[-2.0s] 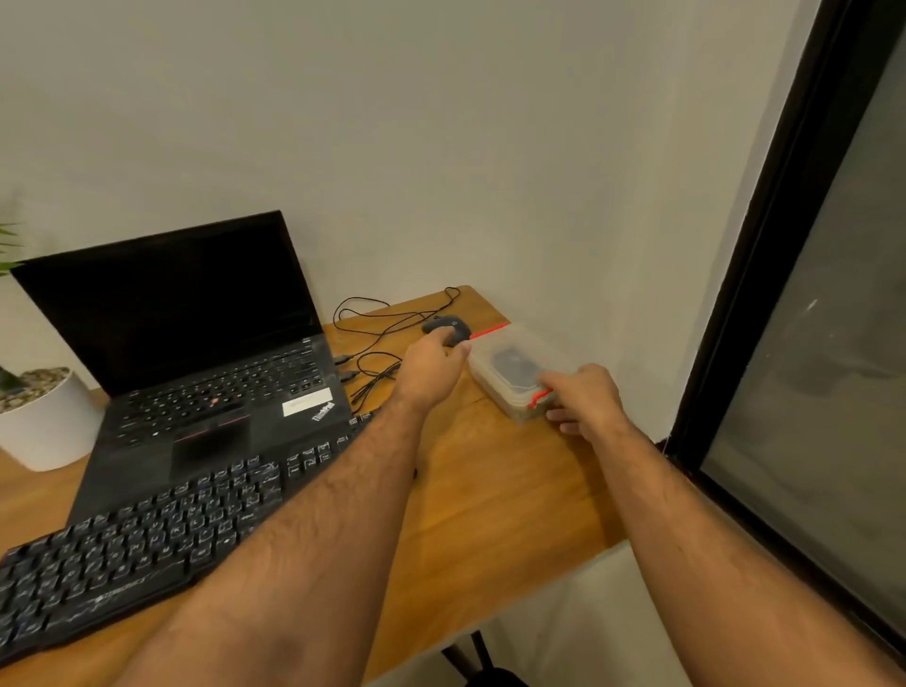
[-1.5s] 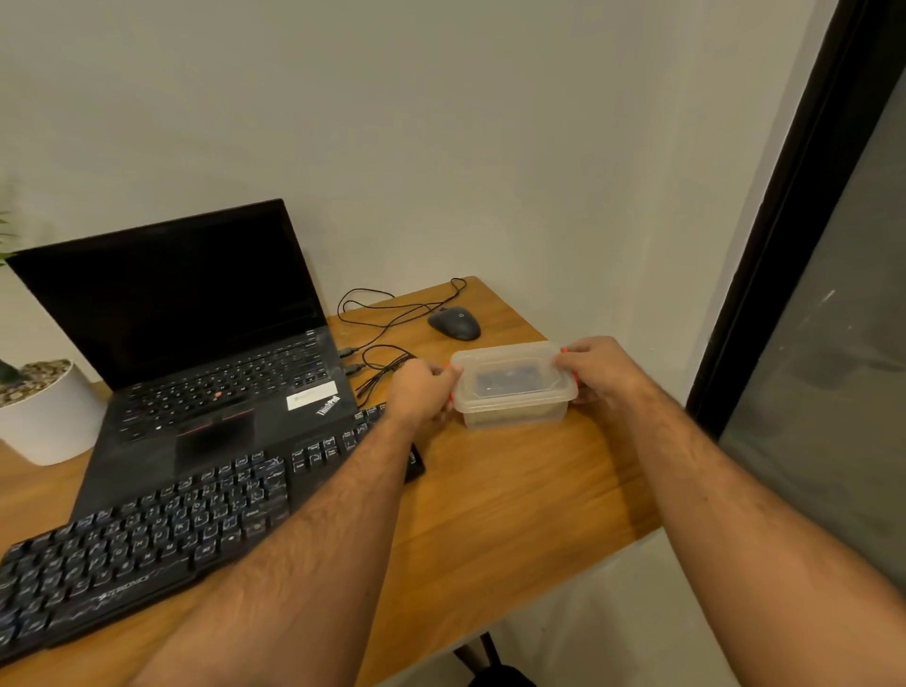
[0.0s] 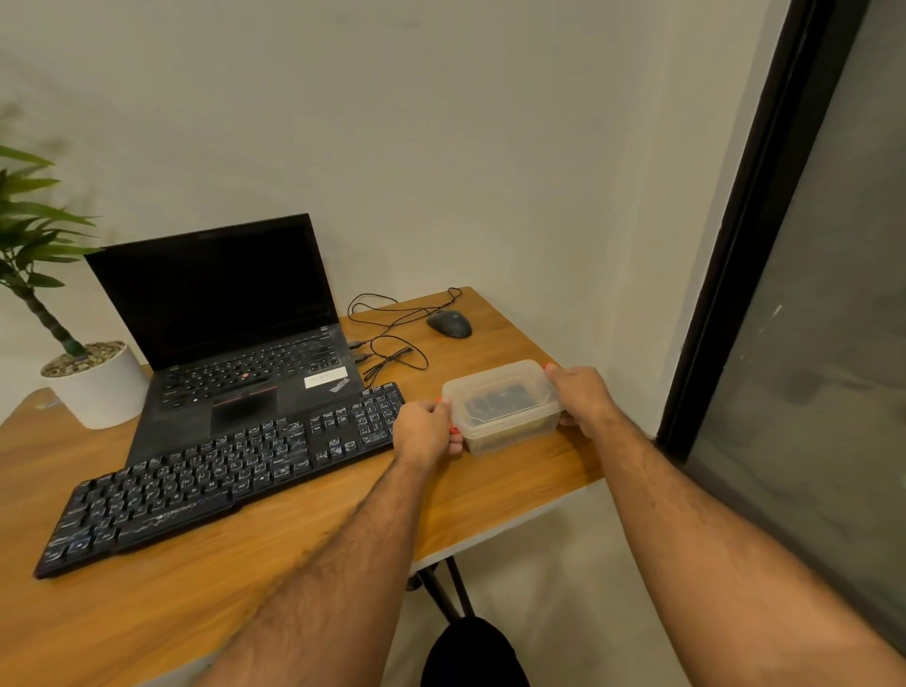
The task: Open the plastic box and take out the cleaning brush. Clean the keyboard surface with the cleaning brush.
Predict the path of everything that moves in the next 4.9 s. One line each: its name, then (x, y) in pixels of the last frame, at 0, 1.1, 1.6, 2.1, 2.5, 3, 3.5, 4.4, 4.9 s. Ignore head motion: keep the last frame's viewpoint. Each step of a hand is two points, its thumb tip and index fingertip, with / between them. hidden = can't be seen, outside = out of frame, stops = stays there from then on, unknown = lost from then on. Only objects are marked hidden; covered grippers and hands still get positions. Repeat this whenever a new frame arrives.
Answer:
clear plastic lid: (500, 395) (498, 356) (480, 335) (483, 370) stops
black cleaning brush: (501, 404) (501, 404) (501, 404) (501, 404) (501, 404) (505, 400) (482, 334) (241, 393) (184, 482)
left hand: (443, 398)/(454, 416) (447, 361)/(445, 382) (418, 340)/(434, 332) (433, 372)/(443, 385) (448, 354)/(446, 357) (493, 409)/(475, 388) (490, 353)/(463, 340) (185, 394)/(198, 370) (114, 497)/(131, 468)
right hand: (550, 364)/(544, 387) (544, 320)/(557, 355) (523, 297)/(519, 314) (509, 323)/(516, 341) (512, 322)/(520, 331) (517, 361)/(528, 363) (500, 317)/(500, 338) (213, 402)/(197, 365) (146, 506)/(134, 464)

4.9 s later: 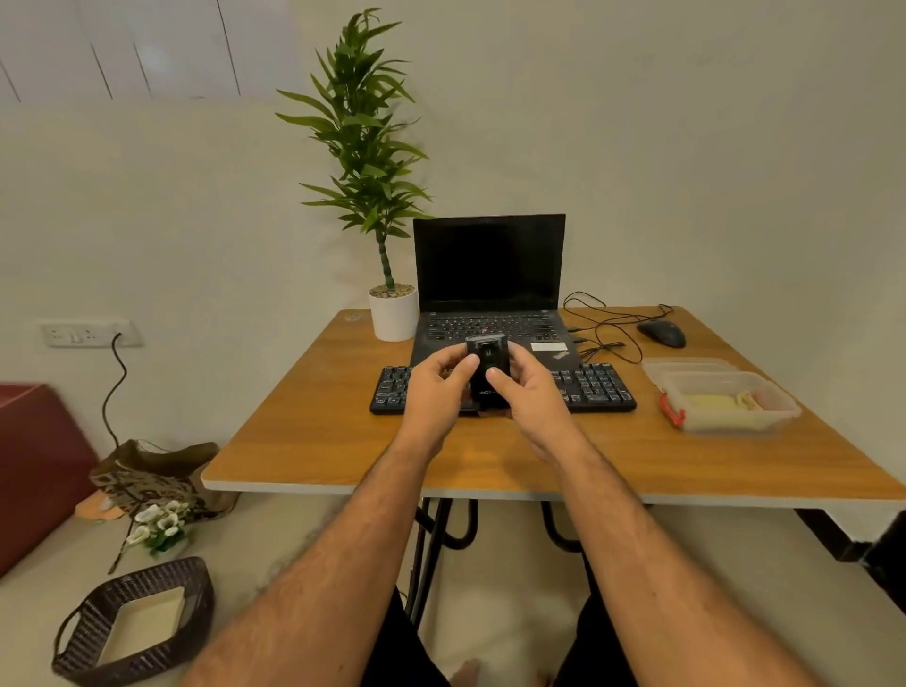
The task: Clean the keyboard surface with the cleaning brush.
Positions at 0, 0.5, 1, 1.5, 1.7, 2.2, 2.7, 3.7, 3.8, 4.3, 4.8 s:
black cleaning brush: (488, 371) (470, 376) (423, 385) (434, 371) (456, 343) (430, 350) (439, 367) (406, 358) stops
black external keyboard: (504, 390) (504, 390) (504, 390) (504, 390) (507, 382) (512, 390) (523, 400) stops
left hand: (472, 358)/(477, 346) (450, 365)/(456, 358) (403, 372)/(409, 372) (413, 364)/(423, 368) (387, 357)/(385, 367) (405, 410)/(378, 378) (415, 440)/(387, 396) stops
right hand: (490, 369)/(485, 342) (467, 364)/(465, 355) (415, 362)/(410, 372) (418, 389)/(436, 354) (444, 341)/(459, 335) (420, 333)/(443, 343) (424, 357)/(443, 359) (383, 361)/(392, 319) stops

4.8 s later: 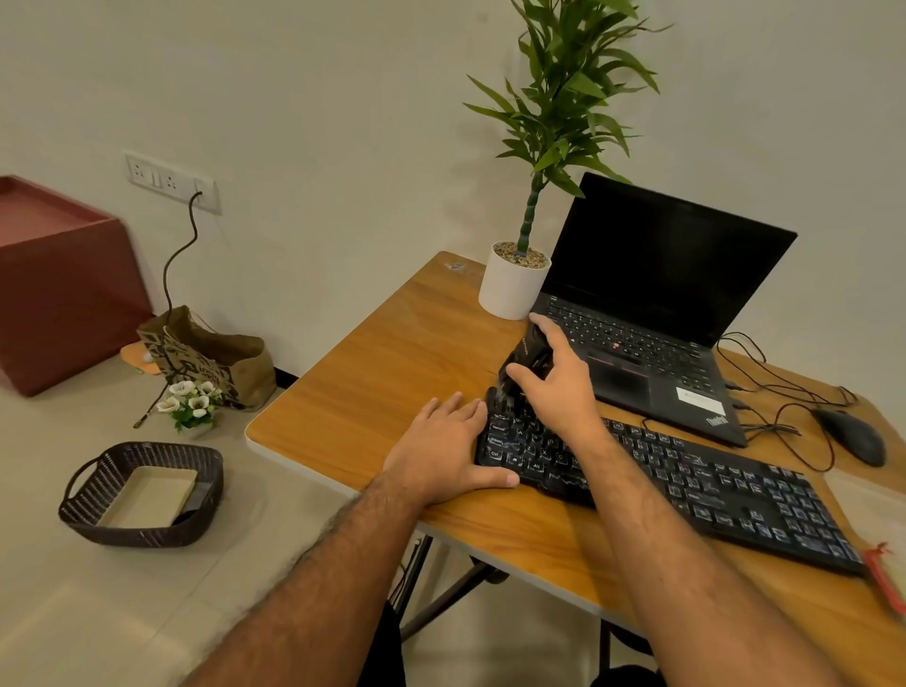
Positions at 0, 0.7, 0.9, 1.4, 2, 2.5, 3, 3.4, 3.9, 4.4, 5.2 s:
black cleaning brush: (527, 360) (535, 371) (518, 389) (527, 385) (516, 410) (532, 399) (522, 410) (514, 419) (535, 424) (548, 405) (546, 404)
left hand: (519, 475)/(485, 395) (520, 474)/(487, 396) (520, 474)/(488, 396) (519, 475)/(487, 396) (519, 475)/(491, 399) (517, 476)/(485, 397) (516, 478)/(487, 398) (516, 479)/(492, 404) (514, 478)/(487, 398) (516, 479)/(486, 398) (540, 479)/(493, 391)
right hand: (509, 365)/(529, 310) (520, 380)/(533, 324) (509, 398)/(507, 341) (515, 390)/(515, 330) (504, 419)/(499, 356) (520, 409)/(518, 348) (515, 428)/(516, 362) (507, 435)/(507, 371) (532, 435)/(514, 374) (542, 414)/(539, 353) (538, 418)/(538, 355)

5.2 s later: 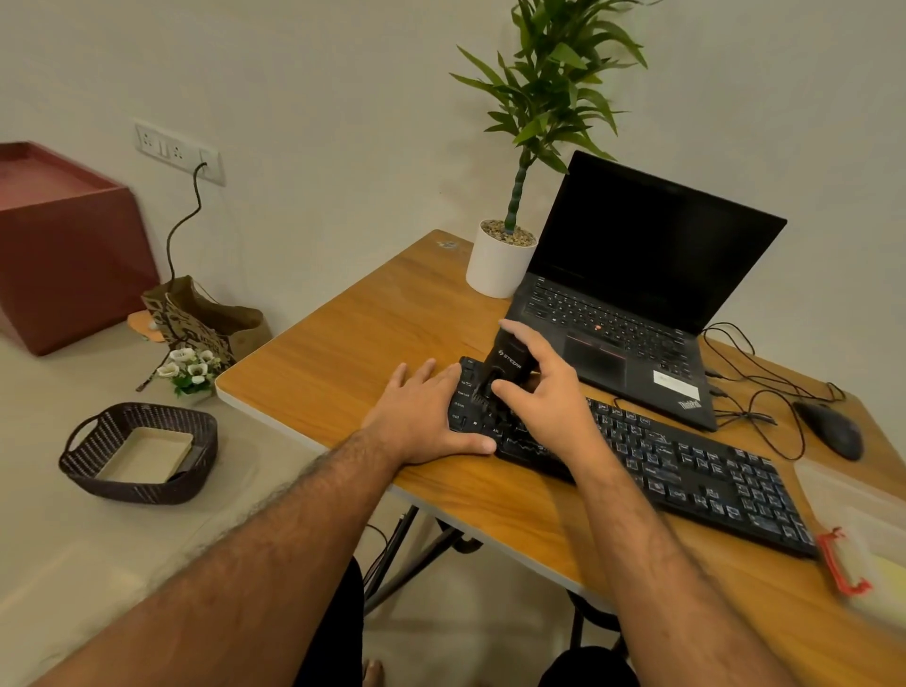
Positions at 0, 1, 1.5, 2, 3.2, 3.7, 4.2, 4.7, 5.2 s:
black cleaning brush: (504, 370) (510, 362) (507, 347) (515, 335) (521, 334) (529, 338) (524, 344) (522, 345) (519, 351)
right hand: (496, 383)/(499, 320) (503, 371)/(512, 311) (498, 356)/(511, 298) (502, 343)/(516, 287) (508, 344)/(520, 287) (516, 348)/(533, 292) (513, 353)/(525, 297) (508, 354)/(524, 294) (507, 364)/(522, 305)

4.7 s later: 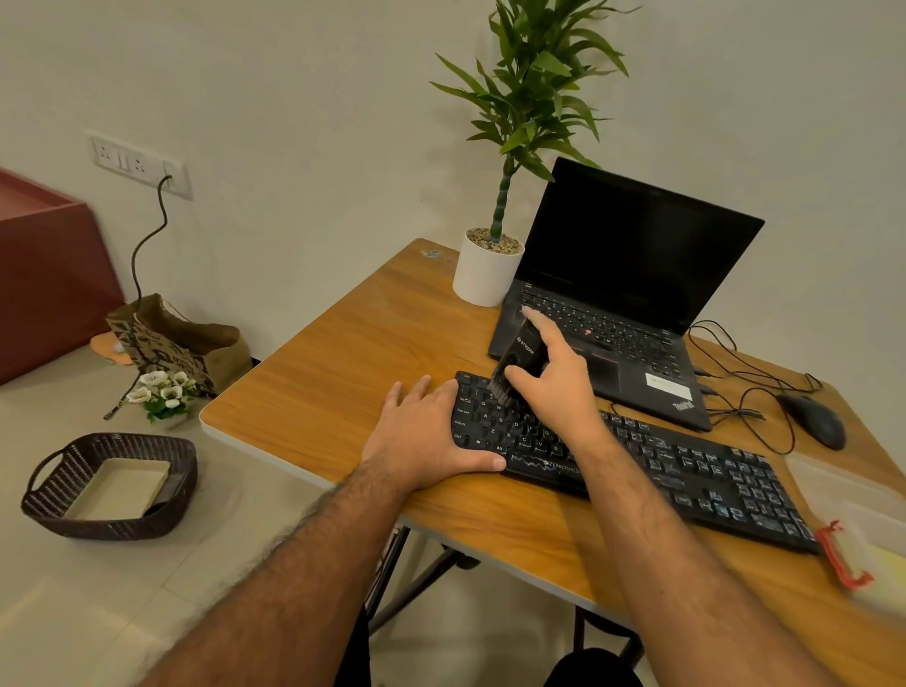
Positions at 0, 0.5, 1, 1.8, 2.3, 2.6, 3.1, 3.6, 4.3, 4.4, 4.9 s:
black cleaning brush: (521, 358) (519, 365) (527, 383) (523, 387) (524, 408) (521, 413) (512, 406) (514, 415) (537, 431) (554, 430) (546, 423)
left hand: (507, 460)/(458, 376) (507, 461)/(458, 378) (507, 460)/(458, 376) (506, 462)/(458, 376) (503, 467)/(458, 377) (504, 465)/(458, 377) (504, 466)/(458, 377) (502, 467)/(459, 378) (502, 464)/(458, 377) (503, 465)/(459, 376) (521, 476)/(461, 373)
right hand: (507, 368)/(521, 306) (507, 379)/(520, 318) (516, 395)/(526, 333) (507, 393)/(522, 329) (512, 412)/(520, 346) (504, 425)/(515, 353) (498, 417)/(512, 348) (505, 423)/(504, 355) (529, 444)/(521, 374) (547, 437)/(542, 370) (536, 433)/(535, 363)

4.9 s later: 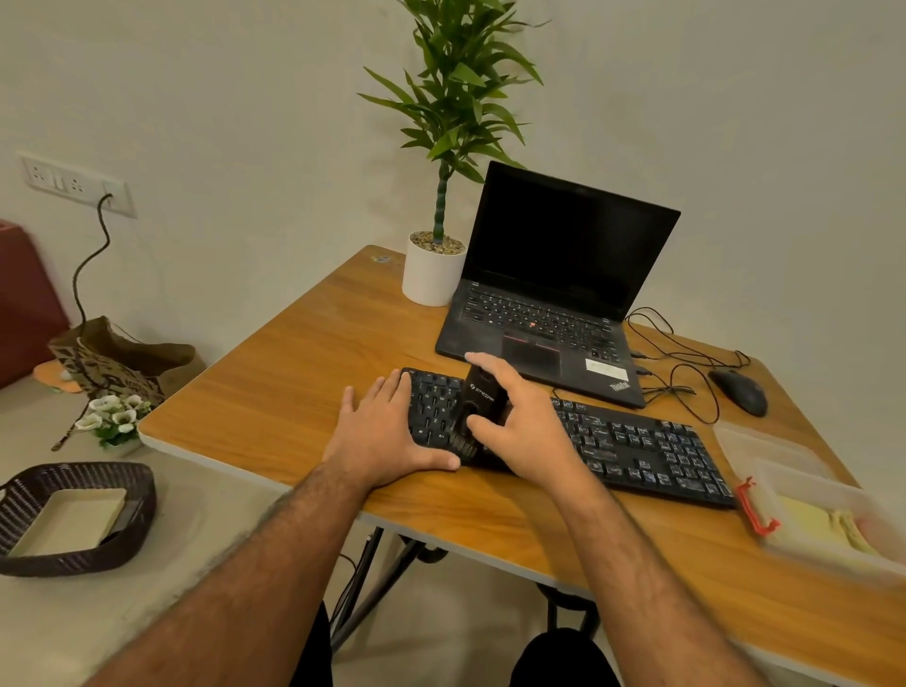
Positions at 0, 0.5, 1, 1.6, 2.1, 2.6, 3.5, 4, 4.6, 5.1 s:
black cleaning brush: (478, 407) (474, 394) (479, 377) (464, 373) (473, 365) (481, 359) (476, 351) (484, 347) (493, 341) (498, 351)
left hand: (462, 461)/(406, 368) (464, 452)/(406, 368) (464, 452)/(404, 369) (465, 447)/(405, 367) (466, 446)/(404, 369) (477, 444)/(431, 369) (475, 446)/(430, 371) (475, 447)/(430, 372) (476, 450)/(428, 370) (478, 457)/(428, 371)
right hand: (471, 417)/(464, 351) (467, 410)/(466, 345) (474, 385)/(469, 327) (453, 391)/(456, 323) (460, 385)/(469, 319) (466, 381)/(470, 314) (464, 369)/(477, 309) (473, 365)/(476, 305) (481, 362)/(487, 301) (486, 373)/(500, 314)

